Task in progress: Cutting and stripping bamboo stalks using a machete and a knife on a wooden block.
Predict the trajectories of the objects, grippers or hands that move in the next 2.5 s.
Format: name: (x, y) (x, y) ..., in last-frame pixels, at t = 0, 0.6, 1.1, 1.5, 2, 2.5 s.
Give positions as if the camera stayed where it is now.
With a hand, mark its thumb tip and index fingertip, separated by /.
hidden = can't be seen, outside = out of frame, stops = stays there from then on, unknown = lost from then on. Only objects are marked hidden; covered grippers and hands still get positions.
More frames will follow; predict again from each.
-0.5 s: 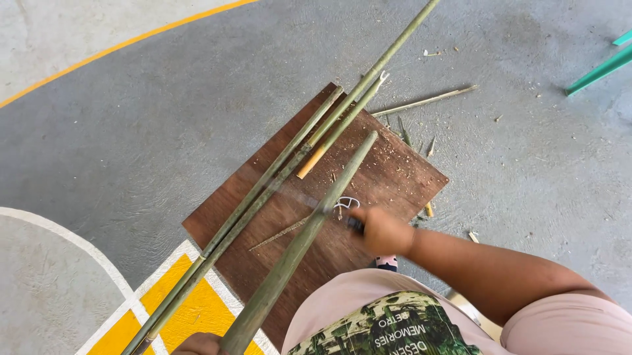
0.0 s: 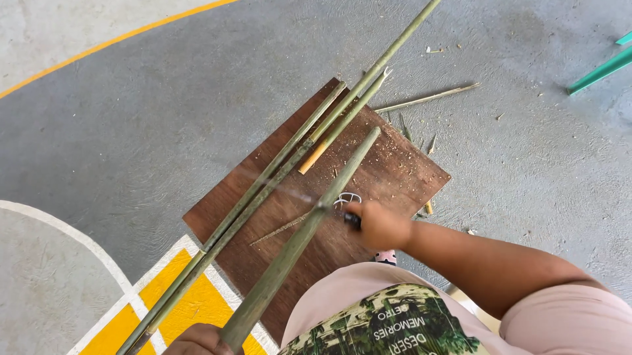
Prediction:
thick green bamboo stalk: (301, 239) (293, 243) (289, 236) (294, 233) (289, 233) (277, 236)
machete with black handle: (301, 197) (328, 195) (293, 197) (347, 175) (367, 152) (371, 150)
left hand: (223, 334)/(217, 354) (187, 340)/outside (186, 319)/(170, 344) (198, 315)/(160, 331) (197, 312)/(165, 339) (171, 322)/(160, 338)
right hand: (352, 229)/(342, 217) (366, 225)/(360, 213) (355, 235)/(341, 223) (373, 206)/(367, 203) (387, 200)/(388, 195) (386, 201)/(387, 197)

